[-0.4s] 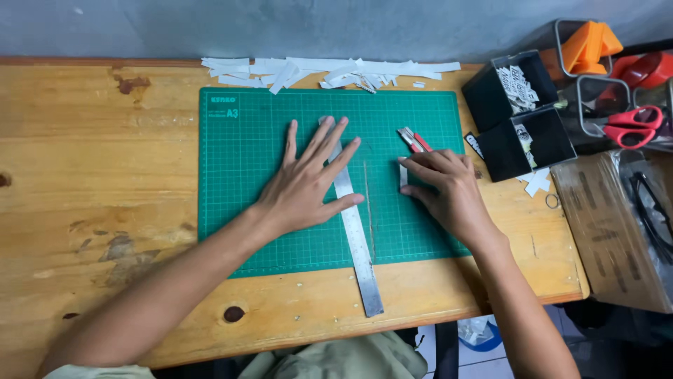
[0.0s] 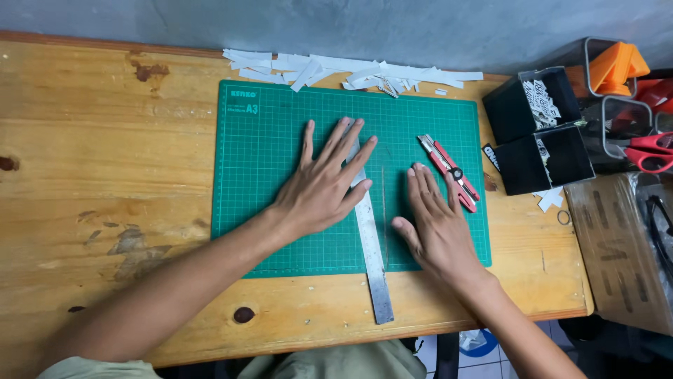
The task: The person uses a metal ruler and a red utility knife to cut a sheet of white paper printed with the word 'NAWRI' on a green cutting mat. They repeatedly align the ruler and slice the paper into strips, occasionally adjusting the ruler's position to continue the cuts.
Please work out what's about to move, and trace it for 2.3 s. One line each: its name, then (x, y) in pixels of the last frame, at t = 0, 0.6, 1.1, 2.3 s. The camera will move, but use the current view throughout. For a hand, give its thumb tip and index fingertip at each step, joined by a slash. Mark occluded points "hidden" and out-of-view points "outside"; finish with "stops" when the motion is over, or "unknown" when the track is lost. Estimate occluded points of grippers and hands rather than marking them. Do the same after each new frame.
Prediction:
red utility knife: (450, 173) (450, 173) (420, 145) (393, 123)
white paper strip: (414, 167) (397, 138) (383, 89) (383, 89)
right hand: (389, 218)/(406, 172) (420, 209)/(435, 158) (419, 155)/(417, 133) (389, 136)/(384, 111)

